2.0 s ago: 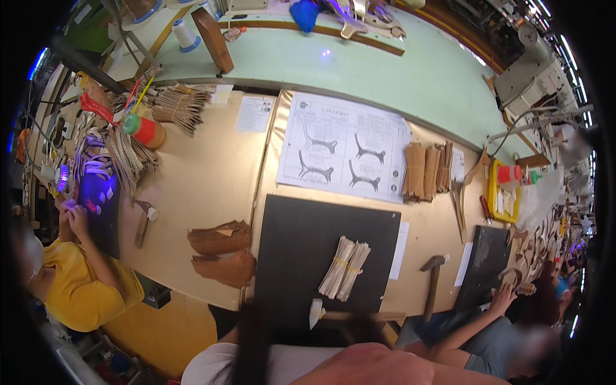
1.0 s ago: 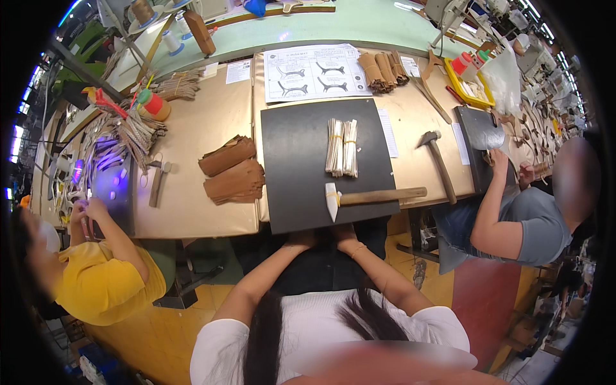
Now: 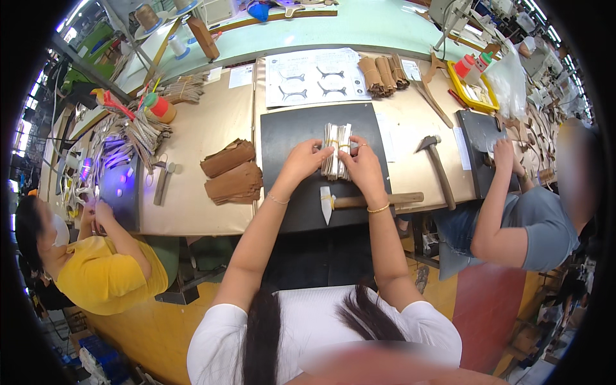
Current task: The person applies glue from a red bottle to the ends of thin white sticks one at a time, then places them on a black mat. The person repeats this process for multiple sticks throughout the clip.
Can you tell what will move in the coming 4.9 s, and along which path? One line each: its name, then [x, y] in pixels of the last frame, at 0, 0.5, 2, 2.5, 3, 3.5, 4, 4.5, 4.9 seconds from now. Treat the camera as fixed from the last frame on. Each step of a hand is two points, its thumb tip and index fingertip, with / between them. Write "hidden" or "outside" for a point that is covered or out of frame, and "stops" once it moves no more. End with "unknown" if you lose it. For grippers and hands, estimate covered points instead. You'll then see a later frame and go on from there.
bundle of thin white strips: [330, 151] [294, 148] [297, 181] [275, 188] [296, 180] [293, 175] [292, 143] [314, 157] [312, 131]
bundle of thin white strips: [344, 151] [329, 109] [296, 88] [311, 79] [389, 110] [390, 112] [395, 112] stops
left hand: [330, 151]/[320, 146] [293, 143]/[303, 139] [307, 199]/[311, 189] [287, 207]/[290, 195] [300, 183]/[307, 185] [303, 185]/[303, 181] [306, 152]/[299, 149] [315, 165]/[312, 156] [301, 146]/[305, 127]
right hand: [344, 154]/[355, 138] [333, 122]/[334, 102] [316, 84]/[315, 82] [315, 93]/[322, 87] [397, 112]/[398, 108] [384, 100]/[385, 95] [448, 68]/[453, 68] [463, 62]/[479, 70] [470, 52]/[484, 60]

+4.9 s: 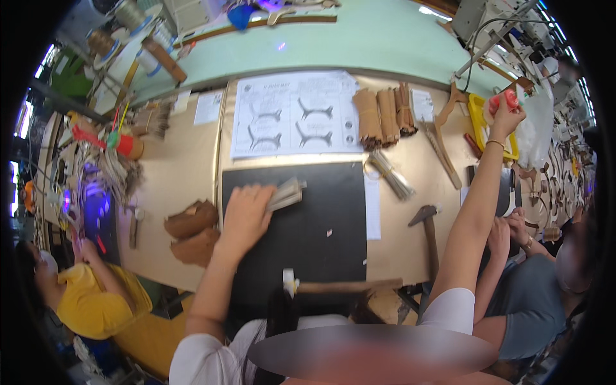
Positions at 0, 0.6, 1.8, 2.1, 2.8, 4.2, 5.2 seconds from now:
bundle of thin white strips: [282, 196] [275, 195] [268, 196] stops
red and white glue bottle: [501, 103] [329, 222] [316, 250] [303, 261] [332, 307] [373, 267] [376, 260]
small white square piece: hidden [366, 188] [352, 181] [342, 190] stops
left hand: [269, 212]/[273, 192] [283, 224]/[263, 178] [336, 251]/[329, 218] [296, 242]/[293, 218] [238, 240]/[238, 224] [257, 186]/[255, 182] [269, 278]/[266, 267]
right hand: [501, 90]/[515, 101] [335, 216]/[356, 184] [367, 179]/[371, 166] [356, 239]/[369, 196] [331, 322]/[329, 275] [380, 278]/[380, 236] [403, 266]/[395, 233]

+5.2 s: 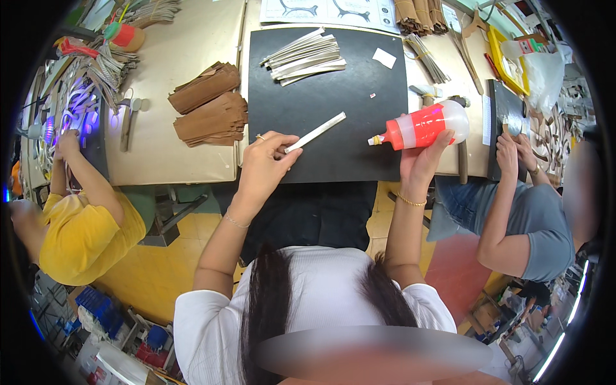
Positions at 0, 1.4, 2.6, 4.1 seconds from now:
red and white glue bottle: [424, 127] [413, 114] [380, 114] [414, 120]
thin white strip: [316, 132] [321, 136] [316, 139] [311, 48]
left hand: [299, 151]/[296, 137] [295, 155]/[294, 145] [297, 155]/[296, 147] [279, 69]/[274, 62]
right hand: [454, 134]/[435, 109] [428, 117]/[431, 96] [376, 116]/[391, 100] [441, 128]/[412, 103]

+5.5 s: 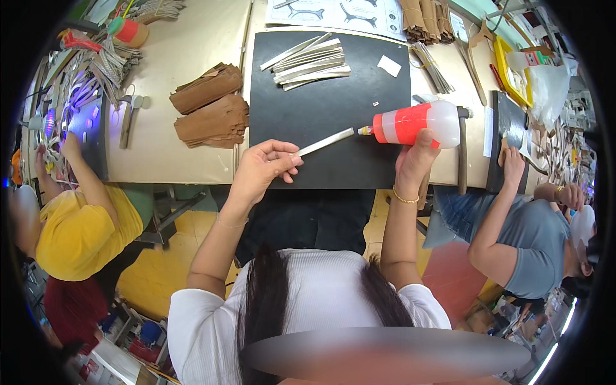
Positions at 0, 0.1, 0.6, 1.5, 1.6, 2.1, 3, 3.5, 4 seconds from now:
red and white glue bottle: [414, 125] [407, 121] [402, 121] [352, 128] [347, 128] [425, 120] [417, 132] [415, 132] [429, 131]
thin white strip: [323, 143] [323, 146] [325, 142] [308, 151] [304, 153] [323, 140] outside stops
thin white strip: [289, 53] [289, 53] [289, 53] [289, 53] [289, 53] [289, 53] [289, 53] [293, 45] [330, 142]
left hand: [295, 156]/[296, 149] [295, 158]/[295, 150] [295, 154]/[296, 148] [300, 159]/[295, 145] [300, 159]/[295, 145] [294, 155]/[291, 147] [283, 5]/[273, 8] [269, 57]/[263, 57] [311, 151]/[308, 140]
right hand: [426, 130]/[430, 109] [416, 124]/[422, 106] [402, 122]/[415, 110] [348, 134]/[361, 114] [344, 136]/[357, 113] [457, 127]/[435, 103] [442, 141]/[426, 116] [436, 140]/[426, 115] [453, 138]/[442, 117]

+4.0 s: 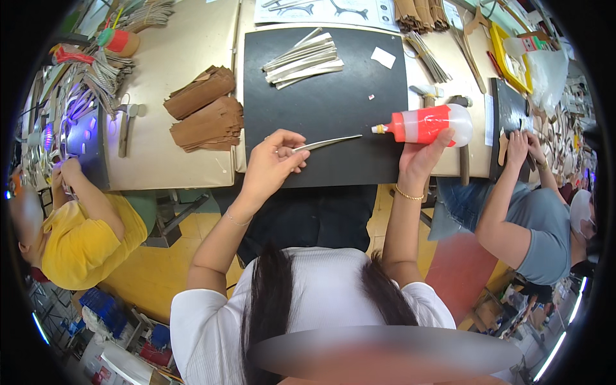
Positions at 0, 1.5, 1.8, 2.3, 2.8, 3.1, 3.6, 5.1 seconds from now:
red and white glue bottle: [428, 126] [375, 134] [353, 136] [336, 134] [425, 126] [421, 136] [416, 135] [425, 135]
thin white strip: [327, 142] [314, 152] [304, 156] [294, 160] [324, 148] [298, 29] outside outside
left hand: [308, 153]/[304, 141] [293, 164]/[292, 157] [294, 164]/[290, 153] [294, 165]/[289, 152] [296, 160]/[296, 152] [269, 48]/[265, 40] [277, 36]/[270, 29] [288, 116]/[288, 107]
right hand: [453, 132]/[441, 111] [370, 145]/[392, 117] [344, 148]/[365, 118] [334, 148]/[348, 116] [456, 135]/[439, 108] [448, 144]/[431, 118] [438, 146]/[423, 117] [453, 145]/[436, 117]

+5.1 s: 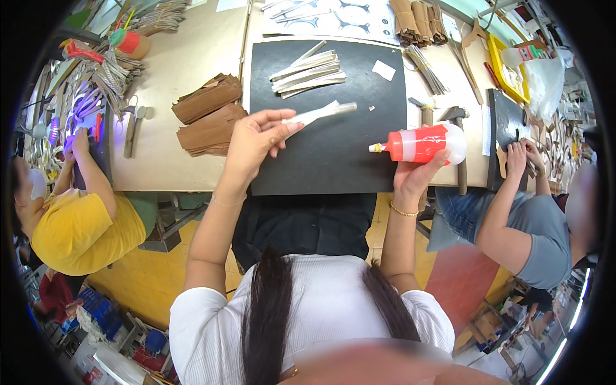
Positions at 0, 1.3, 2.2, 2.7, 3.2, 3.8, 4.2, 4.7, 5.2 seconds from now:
red and white glue bottle: [424, 144] [385, 143] [412, 130] [414, 144] [414, 143] [416, 137] [408, 127] [398, 123] [364, 130]
thin white strip: [322, 114] [322, 156] [323, 140] [311, 21] [305, 19] hidden hidden hidden hidden
thin white strip: [314, 116] [309, 121] [309, 121] [309, 121] [310, 120] [330, 145] [328, 143] [326, 144] [316, 147]
left hand: [292, 125]/[292, 116] [306, 166]/[305, 159] [298, 150]/[298, 143] [295, 28]/[284, 22] [288, 140]/[279, 128] [304, 163]/[301, 152] stops
right hand: [450, 154]/[434, 128] [381, 149]/[401, 128] [442, 140]/[423, 111] [440, 151]/[424, 126] [440, 149]/[422, 124] [431, 148]/[430, 124] [412, 128]/[424, 111] [398, 124]/[412, 109] [357, 135]/[375, 116]

